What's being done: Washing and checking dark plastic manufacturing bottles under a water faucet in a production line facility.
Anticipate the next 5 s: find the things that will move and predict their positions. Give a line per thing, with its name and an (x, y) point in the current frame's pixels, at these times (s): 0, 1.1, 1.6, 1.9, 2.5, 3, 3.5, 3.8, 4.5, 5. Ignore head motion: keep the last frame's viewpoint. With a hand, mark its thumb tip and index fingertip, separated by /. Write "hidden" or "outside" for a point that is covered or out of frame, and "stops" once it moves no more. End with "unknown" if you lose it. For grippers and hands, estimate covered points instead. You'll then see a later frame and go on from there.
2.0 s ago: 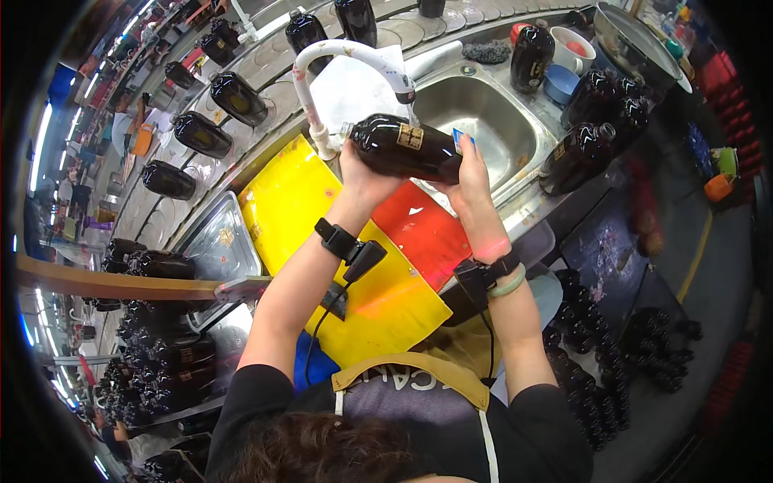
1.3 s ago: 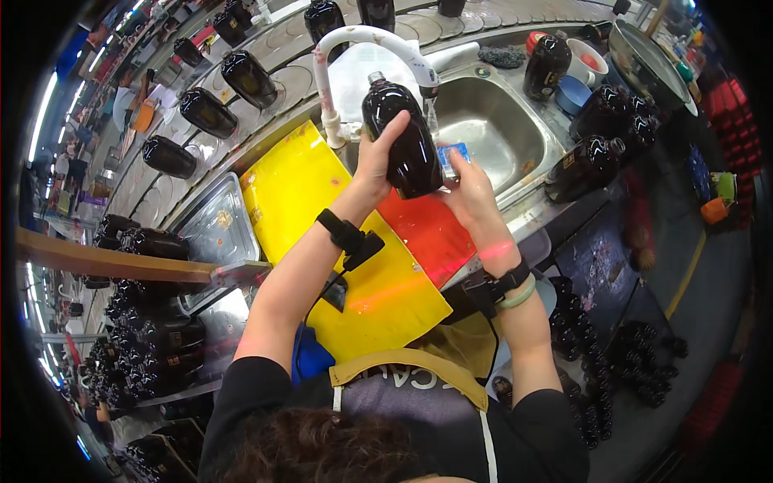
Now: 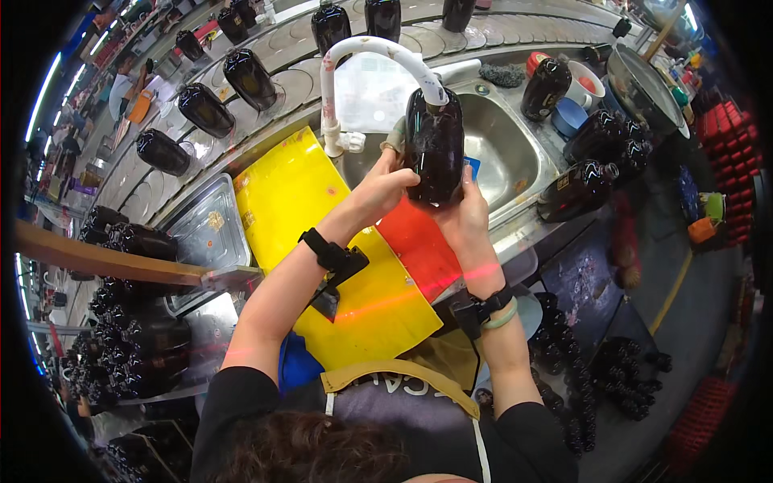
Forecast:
dark bottle with gold label: (434, 147) (395, 199) (365, 210) (335, 256) (151, 303) (165, 230) (145, 265) stops
small blue sponge: (471, 167) (442, 205) (416, 203) (415, 223) (402, 225) (402, 229) (381, 239) (382, 238) (371, 242) (366, 243)
dark bottle with gold label: hidden hidden hidden hidden hidden (134, 316) (126, 304) (134, 314) (136, 289) (124, 308)
left hand: (417, 178)/(413, 125) (353, 168)/(390, 169) (323, 176)/(369, 173) (359, 255)/(338, 199) (171, 282)/(141, 281) (188, 217)/(163, 231) (121, 317)/(108, 301) (120, 305)/(115, 299) (118, 271)/(114, 268) (139, 327)/(133, 318)
right hand: (471, 167)/(441, 153) (439, 204)/(421, 188) (415, 207)/(399, 189) (422, 223)/(403, 206) (404, 223)/(389, 210) (403, 230)/(392, 214) (379, 235)/(369, 228) (378, 234)/(367, 227) (365, 239)/(356, 234) (362, 242)/(352, 236)

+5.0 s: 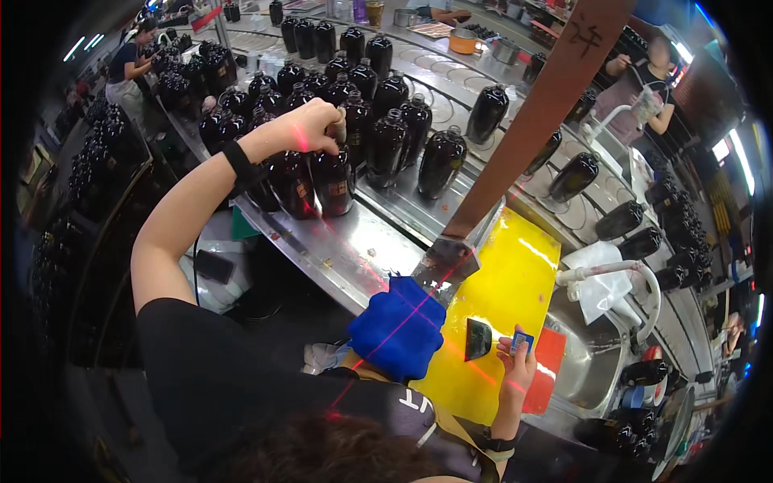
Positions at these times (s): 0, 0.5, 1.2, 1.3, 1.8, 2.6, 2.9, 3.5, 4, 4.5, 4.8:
small blue sponge: (522, 343) (525, 345) (524, 346) (527, 348) (526, 347) (528, 346) (529, 349) (526, 353) (528, 353) (546, 372) (622, 451)
dark bottle with gold label: (332, 178) (319, 145) (316, 132) (316, 132) (316, 132) (316, 132) (316, 132) (316, 132) hidden hidden hidden
dark bottle with gold label: (291, 184) (291, 184) (292, 185) (292, 182) (322, 169) (324, 164) (324, 164) (324, 164) (324, 164) hidden hidden
dark bottle with gold label: (261, 187) (261, 187) (261, 187) (261, 187) (261, 187) (277, 163) (281, 155) (284, 151) (284, 151) hidden hidden
left hand: (330, 153)/(336, 141) (316, 114)/(321, 100) (278, 160)/(285, 143) (282, 153)/(286, 140) (326, 137)/(323, 123) (287, 194)/(241, 155) (304, 188)/(256, 144) (291, 182)/(252, 136) (293, 183)/(250, 143) (513, 314)/(547, 293) (548, 363)/(563, 350)
right hand: (525, 341)/(517, 329) (528, 345)/(520, 332) (528, 346)/(520, 332) (529, 347)/(522, 333) (531, 346)/(523, 333) (532, 344)/(524, 331) (533, 349)/(524, 335) (530, 351)/(524, 338) (533, 353)/(524, 340) (549, 375)/(551, 359) (624, 438)/(632, 435)

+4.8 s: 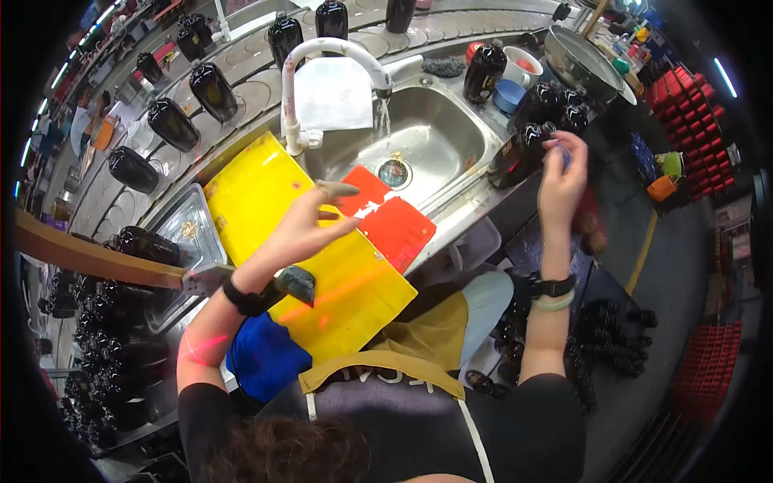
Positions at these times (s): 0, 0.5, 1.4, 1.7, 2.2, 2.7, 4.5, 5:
small blue sponge: (562, 155) (511, 151) (424, 151) (397, 141) (385, 144) (405, 126) (392, 130) (396, 124)
dark bottle with gold label: (518, 156) (507, 158) (383, 169) (381, 172) (373, 167) (371, 164) (369, 179) (371, 177)
left hand: (352, 223)/(354, 193) (421, 207)/(416, 179) (369, 153)/(391, 161) (367, 156)/(385, 166) (364, 150)/(380, 156) (360, 157)/(378, 164) (377, 188)/(359, 167) (380, 184)/(365, 172)
right hand: (542, 146)/(547, 133) (527, 134)/(531, 131) (421, 147)/(419, 149) (396, 143)/(399, 142) (387, 142)/(391, 139) (396, 129)/(398, 125) (386, 131)/(388, 126) (388, 131)/(387, 127)

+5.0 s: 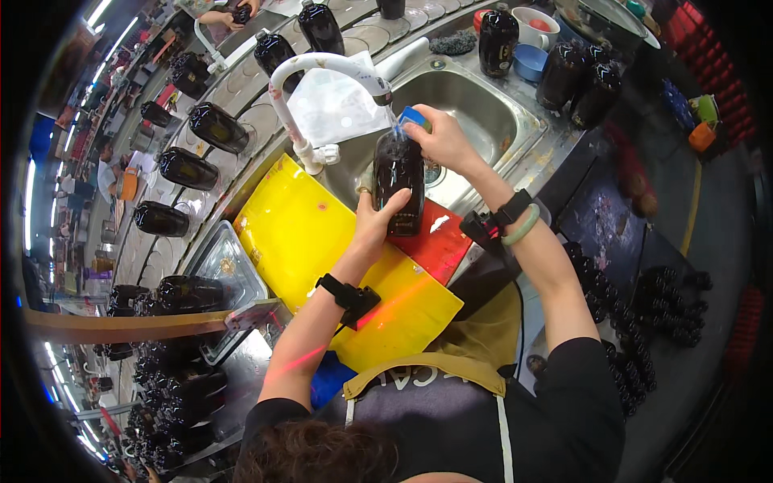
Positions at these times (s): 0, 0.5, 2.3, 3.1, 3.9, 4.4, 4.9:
left hand: (406, 191)/(391, 178) (393, 186)/(389, 181) (382, 180)/(401, 186) stops

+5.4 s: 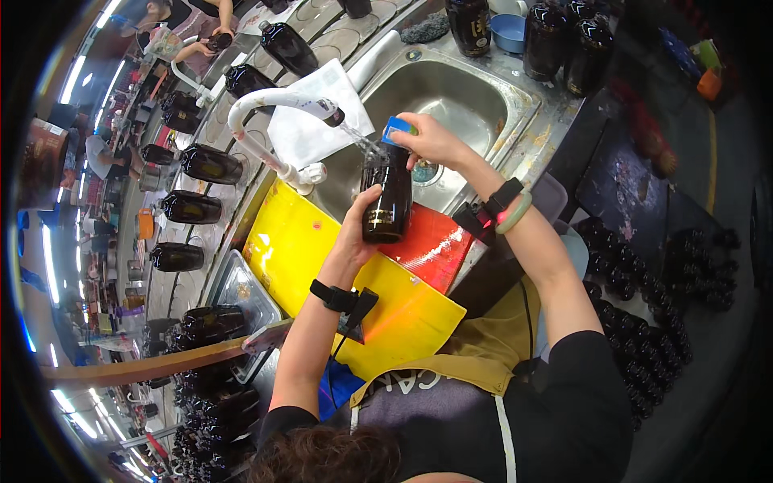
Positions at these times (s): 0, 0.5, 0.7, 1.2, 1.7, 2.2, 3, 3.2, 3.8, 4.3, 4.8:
small blue sponge: (399, 130) (398, 124) (408, 121) (428, 155) (431, 124) (402, 123) (391, 132) (380, 145) (378, 152) stops
dark bottle with gold label: (386, 191) (384, 191) (380, 175) (372, 141) (385, 154) (393, 184) (373, 206) (381, 209) stops
left hand: (373, 187)/(397, 192) (371, 188)/(396, 191) (363, 173)/(390, 172) (353, 146)/(380, 135) (381, 164)/(371, 151) (326, 183)/(385, 181) (376, 197)/(379, 192) (383, 200)/(380, 191) (379, 202)/(377, 194) (382, 200)/(379, 193) (380, 200)/(383, 194)
right hand: (390, 136)/(387, 133) (389, 132)/(387, 127) (401, 130)/(399, 126) (420, 156)/(415, 157) (429, 125)/(418, 125) (395, 120)/(392, 133) (385, 134)/(383, 121) (379, 145)/(373, 134) (380, 146)/(376, 142) (378, 156)/(372, 150) (380, 150)/(375, 144)

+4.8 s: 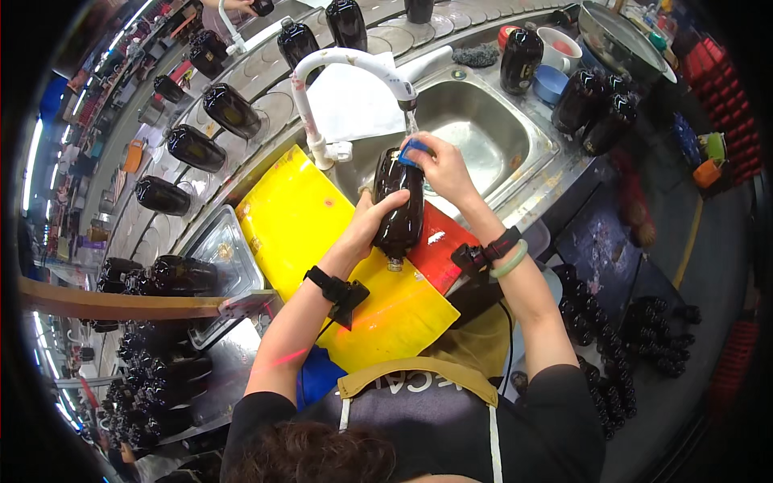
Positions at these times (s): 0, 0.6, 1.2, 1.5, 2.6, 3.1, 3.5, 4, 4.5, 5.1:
small blue sponge: (414, 152) (424, 145) (415, 154) (435, 143) (417, 149) (415, 153) (419, 144) (419, 143) (418, 142) (404, 151)
left hand: (406, 193)/(403, 190) (408, 194)/(398, 190) (415, 196)/(396, 190) (422, 201)/(396, 190) (415, 196)/(398, 194) (414, 193)/(398, 192) (415, 194)/(401, 192) (419, 196)/(401, 187) stops
right hand: (414, 148)/(411, 141) (418, 146)/(417, 138) (417, 149)/(415, 140) (430, 145)/(429, 137) (416, 148)/(415, 138) (415, 151)/(414, 143) (419, 147)/(416, 140) (417, 146)/(415, 137) (416, 146)/(415, 138) (406, 150)/(403, 139)

